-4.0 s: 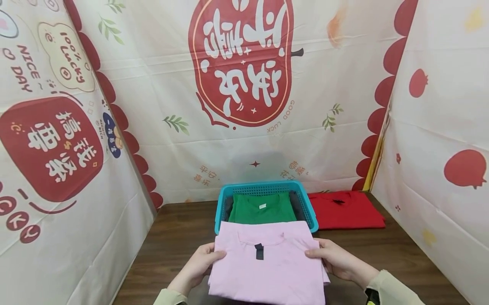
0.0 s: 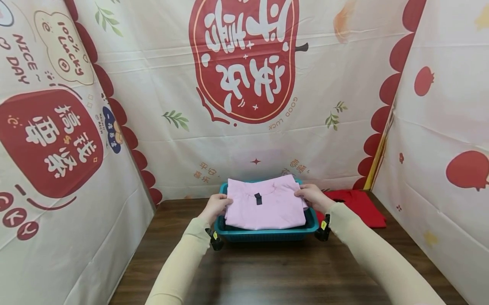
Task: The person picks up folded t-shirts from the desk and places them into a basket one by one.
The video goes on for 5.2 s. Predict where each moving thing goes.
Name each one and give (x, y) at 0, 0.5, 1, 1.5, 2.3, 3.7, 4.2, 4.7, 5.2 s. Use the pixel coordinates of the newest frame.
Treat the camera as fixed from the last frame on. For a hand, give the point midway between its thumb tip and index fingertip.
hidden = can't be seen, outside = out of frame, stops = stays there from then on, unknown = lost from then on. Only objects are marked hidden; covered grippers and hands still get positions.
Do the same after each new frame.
left hand: (240, 200) (240, 201) (240, 203) (241, 205) (240, 207) (239, 199) (243, 198) (244, 199) (264, 206)
right hand: (302, 192) (302, 193) (301, 194) (301, 196) (301, 199) (303, 196) (302, 200) (302, 200) (319, 192)

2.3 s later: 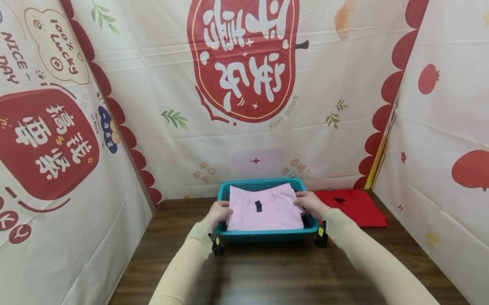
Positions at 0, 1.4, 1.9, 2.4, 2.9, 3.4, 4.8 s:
left hand: (240, 208) (239, 201) (243, 199) (244, 200) (265, 207) (257, 226) (272, 258)
right hand: (302, 199) (304, 196) (303, 201) (303, 200) (321, 193) (342, 201) (348, 227)

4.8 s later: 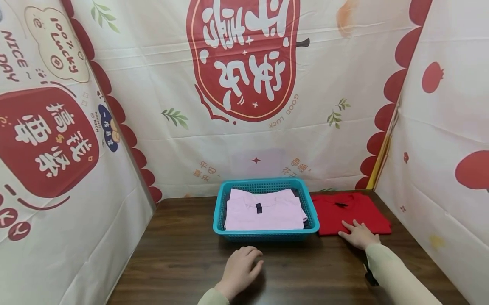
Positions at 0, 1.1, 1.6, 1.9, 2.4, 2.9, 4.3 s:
folded red t-shirt: (349, 213) (352, 224) (352, 224) (351, 224) (349, 224) (350, 226) (353, 241)
left hand: (270, 258) (340, 257) (344, 257) (342, 256) (339, 259) (340, 261) (342, 281)
right hand: (348, 227) (353, 240) (352, 241) (352, 241) (366, 230) (367, 233) (371, 249)

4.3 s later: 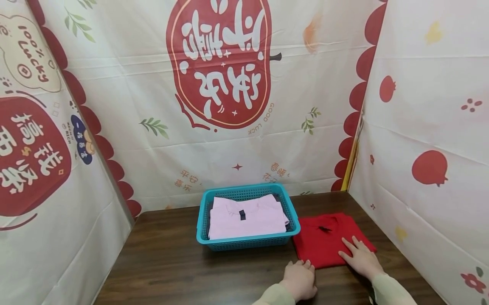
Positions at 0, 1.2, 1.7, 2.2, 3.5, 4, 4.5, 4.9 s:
folded red t-shirt: (331, 239) (332, 248) (332, 250) (332, 254) (331, 256) (332, 263) (332, 268) (330, 272)
left hand: (323, 279) (323, 292) (324, 296) (325, 300) (327, 278) (328, 286) (327, 291) (325, 295)
right hand: (348, 246) (350, 255) (350, 258) (352, 262) unknown

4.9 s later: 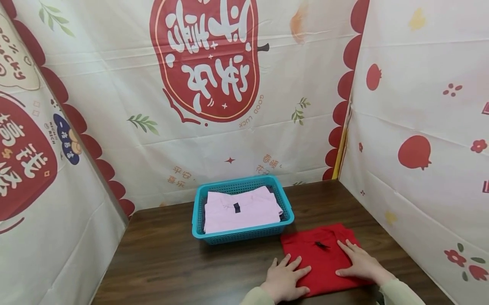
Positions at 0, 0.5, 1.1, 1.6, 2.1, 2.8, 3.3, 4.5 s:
folded red t-shirt: (324, 258) (318, 261) (306, 263) (296, 264) (286, 266) (271, 268) (261, 269) (255, 272)
left hand: (319, 281) (310, 282) (294, 284) (284, 287) (273, 288) (260, 287) (248, 287) (222, 263)
right hand: (346, 257) (341, 259) (332, 261) (324, 264) (315, 266) (301, 267) (291, 268) (289, 249)

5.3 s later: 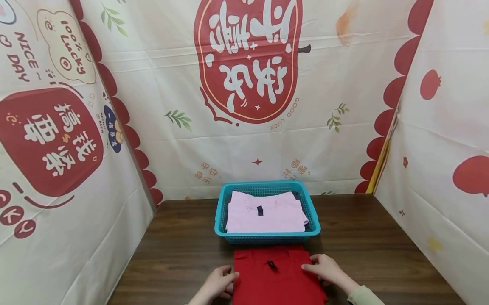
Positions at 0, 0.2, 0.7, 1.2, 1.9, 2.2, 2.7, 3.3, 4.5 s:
folded red t-shirt: (276, 277) (276, 277) (275, 278) (275, 280) (276, 280) (276, 280) (275, 281) (275, 279) (273, 261)
left hand: (242, 270) (245, 270) (251, 273) (252, 273) (250, 274) (250, 274) (248, 274) (247, 273) (243, 249)
right hand: (315, 264) (314, 265) (311, 267) (305, 271) (310, 274) (310, 274) (310, 273) (313, 270) (310, 246)

